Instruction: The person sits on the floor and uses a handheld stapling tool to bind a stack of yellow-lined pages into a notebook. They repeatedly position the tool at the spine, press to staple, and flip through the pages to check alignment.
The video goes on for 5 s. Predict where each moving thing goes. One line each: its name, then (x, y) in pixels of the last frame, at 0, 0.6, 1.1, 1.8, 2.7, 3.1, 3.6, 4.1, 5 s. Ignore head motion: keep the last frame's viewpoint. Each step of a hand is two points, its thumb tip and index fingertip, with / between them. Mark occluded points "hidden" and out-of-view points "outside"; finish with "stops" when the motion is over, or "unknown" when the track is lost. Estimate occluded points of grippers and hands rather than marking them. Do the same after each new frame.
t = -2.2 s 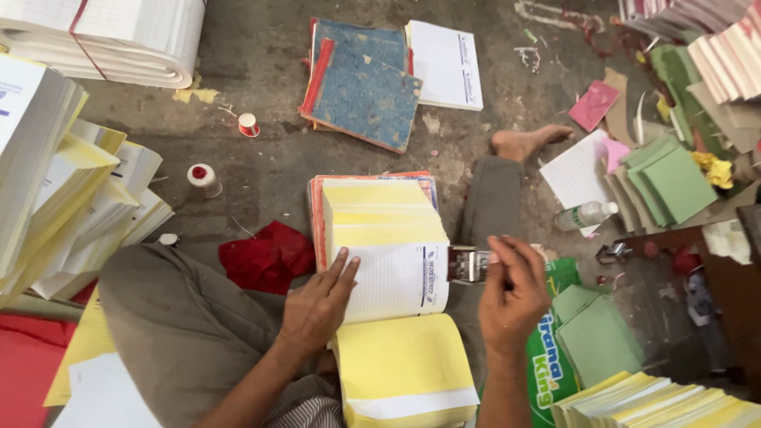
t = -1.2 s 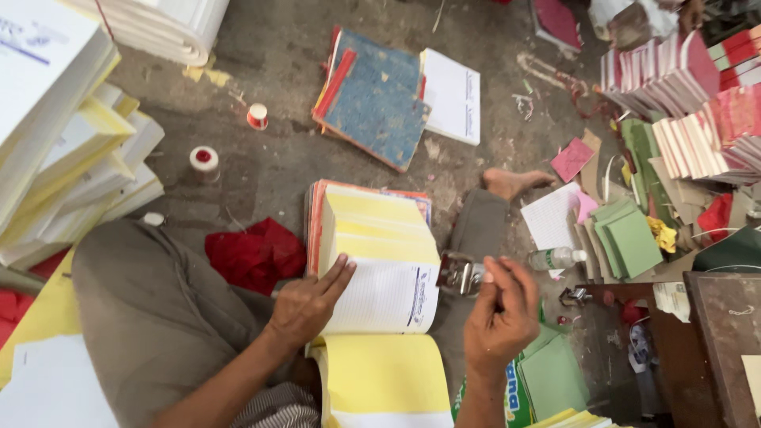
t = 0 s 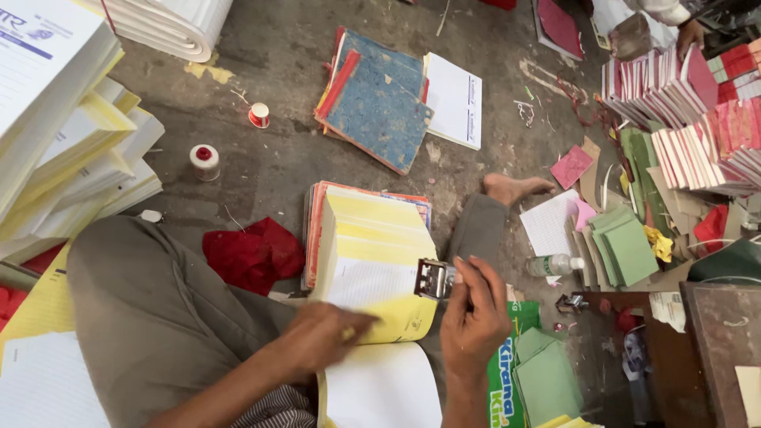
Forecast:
metal hand stamping/stapling tool: (438, 279) (457, 294) (440, 300) (458, 297) (449, 285) (462, 297) (455, 292) (421, 292) (431, 294)
stack of yellow and white lined pages: (376, 303) (380, 314) (383, 318) (381, 311) (378, 304) (381, 312) (383, 310) (379, 313) (385, 315)
left hand: (357, 342)/(379, 319) (331, 295)/(352, 277) (357, 310)/(366, 282) (336, 306)/(357, 285) (332, 295)/(353, 276) (335, 299)/(355, 281) (359, 392)/(378, 385) (335, 301)/(355, 279) (358, 328)/(372, 297)
right hand: (462, 283)/(460, 264) (484, 290)/(486, 276) (455, 290)/(453, 273) (484, 290)/(486, 275) (473, 286)/(473, 271) (489, 291)/(491, 278) (477, 281)/(477, 267) (441, 284)/(439, 268) (451, 285)/(448, 267)

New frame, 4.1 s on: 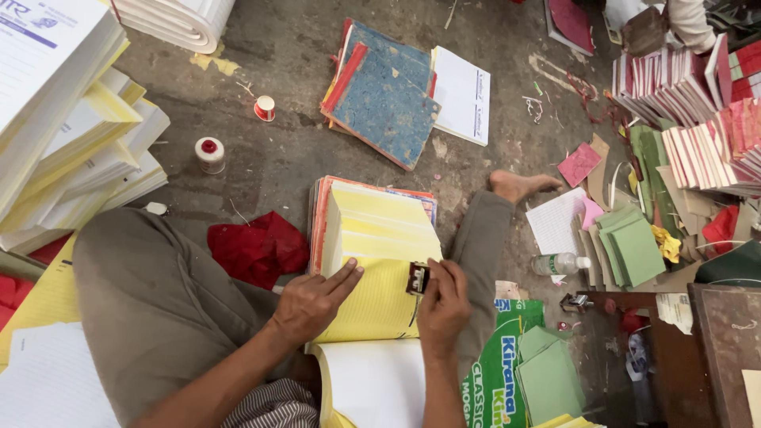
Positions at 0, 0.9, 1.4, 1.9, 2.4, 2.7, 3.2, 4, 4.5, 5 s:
metal hand stamping/stapling tool: (421, 279) (431, 281) (429, 288) (426, 291) (422, 287) (436, 269) (433, 274) (445, 283) (435, 282) (434, 282)
left hand: (334, 289)/(355, 267) (358, 316)/(372, 285) (356, 314)/(367, 287) (354, 316)/(366, 289) (341, 295)/(360, 269) (353, 348)/(378, 321) (362, 336)/(379, 306) (361, 344)/(377, 308) (363, 335)/(380, 300) (364, 337)/(378, 307)
right hand: (441, 271)/(439, 255) (451, 272)/(448, 254) (450, 280)/(448, 261) (445, 281)/(444, 264) (443, 278)/(440, 260) (459, 276)/(458, 258) (455, 279)/(455, 260) (465, 278)/(464, 262) (456, 284)/(455, 266) (457, 284)/(455, 265)

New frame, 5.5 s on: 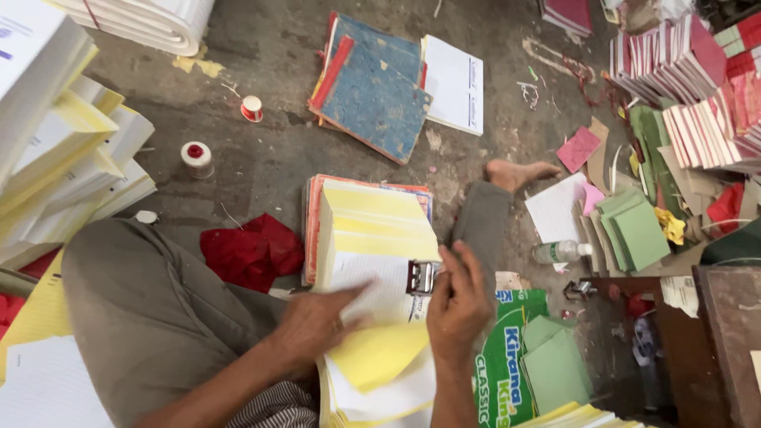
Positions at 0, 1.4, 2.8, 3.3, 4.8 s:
metal hand stamping/stapling tool: (426, 277) (418, 276) (449, 280) (425, 275) (442, 266)
left hand: (354, 316)/(364, 283) (338, 282)/(355, 258) (329, 291)/(349, 274) (337, 288)/(354, 263) (350, 367)/(378, 334)
right hand: (447, 273)/(443, 253) (437, 267)/(435, 249) (477, 273)/(476, 257) (442, 266)/(439, 247) (464, 259)/(463, 244)

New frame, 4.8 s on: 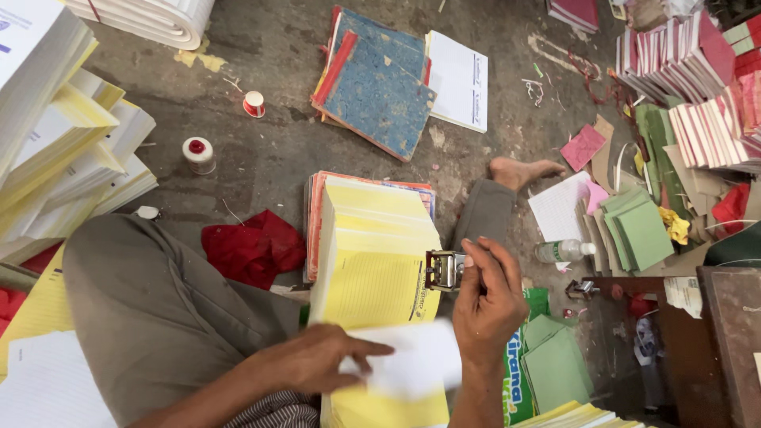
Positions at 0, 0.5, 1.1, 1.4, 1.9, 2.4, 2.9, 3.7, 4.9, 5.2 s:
metal hand stamping/stapling tool: (449, 271) (481, 268) (452, 248) (442, 243) stops
stack of yellow and white lined pages: (378, 295) (383, 304) (382, 297) (383, 295) (361, 284) (373, 288) (375, 292) (388, 282) (377, 294) (379, 290)
left hand: (357, 371)/(385, 339) (340, 294)/(361, 281) (338, 345)/(335, 340) (352, 343)/(334, 349) (332, 258)/(326, 233) (337, 254)/(328, 223) (362, 230)/(338, 237) (363, 265)/(352, 275) (330, 246)/(317, 228) (331, 245)/(313, 205)
right hand: (472, 264)/(471, 248) (504, 268)/(506, 255) (463, 236)/(462, 227) (450, 238)/(450, 230) (398, 273)/(411, 250) (357, 305)/(370, 271) (354, 315)/(367, 280) (441, 251)/(432, 211) (374, 321)/(356, 302) (380, 328)/(361, 311)

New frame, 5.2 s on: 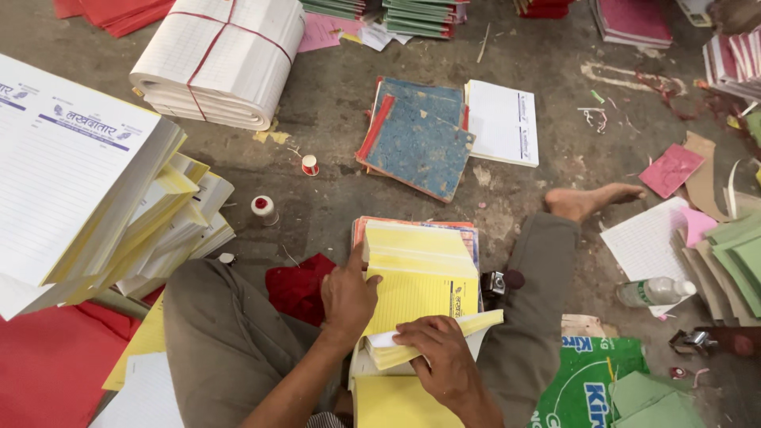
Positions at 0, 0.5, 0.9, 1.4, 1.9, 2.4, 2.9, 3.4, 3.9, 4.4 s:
stack of yellow and white lined pages: (421, 323) (421, 325) (420, 327) (426, 312) (415, 331) (411, 327) (423, 330) (427, 328) (426, 317) (412, 343)
left hand: (378, 282)/(361, 246) (378, 281)/(368, 249) (396, 252)/(380, 266) (401, 274)/(391, 289) (397, 277)/(387, 298) (373, 272)/(359, 244) (383, 269)/(375, 247) (397, 260)/(386, 277) (402, 269)/(391, 283) (381, 290)/(375, 312)
right hand: (421, 361)/(399, 341) (415, 357)/(396, 338) (413, 357)/(394, 338) (413, 366)/(395, 350) (402, 360)/(400, 311) (405, 372)/(400, 335) (412, 371)/(404, 333) (412, 373)/(404, 334) (409, 376)/(396, 338) (402, 369)/(394, 346)

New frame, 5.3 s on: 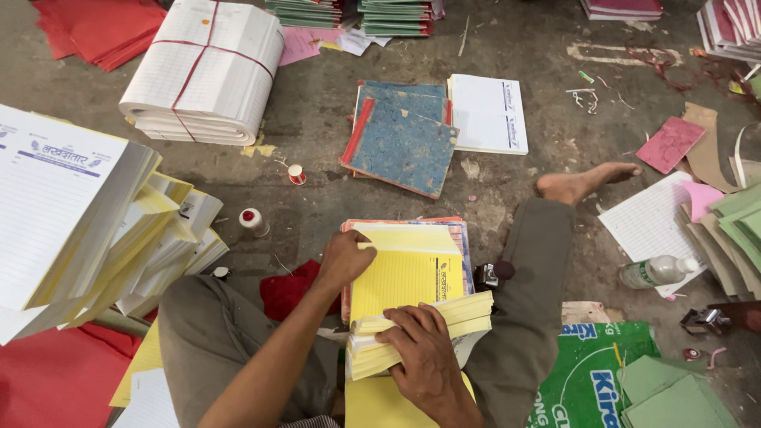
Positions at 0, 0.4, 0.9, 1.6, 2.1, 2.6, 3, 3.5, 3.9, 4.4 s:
metal hand stamping/stapling tool: (493, 273) (493, 273) (493, 273) (493, 273) (524, 259) (469, 322) (467, 315) (460, 299) (478, 292) (464, 304)
stack of yellow and white lined pages: (410, 321) (413, 323) (414, 303) (405, 331) (409, 327) (412, 334) (403, 332) (401, 327) (405, 324) (403, 336)
left hand: (369, 249)/(364, 242) (376, 238)/(368, 254) (386, 249)/(379, 264) (299, 268)/(297, 262) (368, 360)/(383, 342) (359, 331)/(378, 305) (361, 329)/(375, 304) (359, 327)/(374, 303) (358, 325)/(372, 301) (383, 404)/(402, 369)
right hand: (396, 363)/(385, 338) (396, 362)/(384, 339) (388, 366)/(378, 344) (495, 272)/(506, 247) (524, 259)/(526, 251) (461, 313)/(461, 302) (462, 301)/(461, 290) (450, 282)/(449, 269) (468, 286)/(467, 275) (460, 286)/(456, 274)

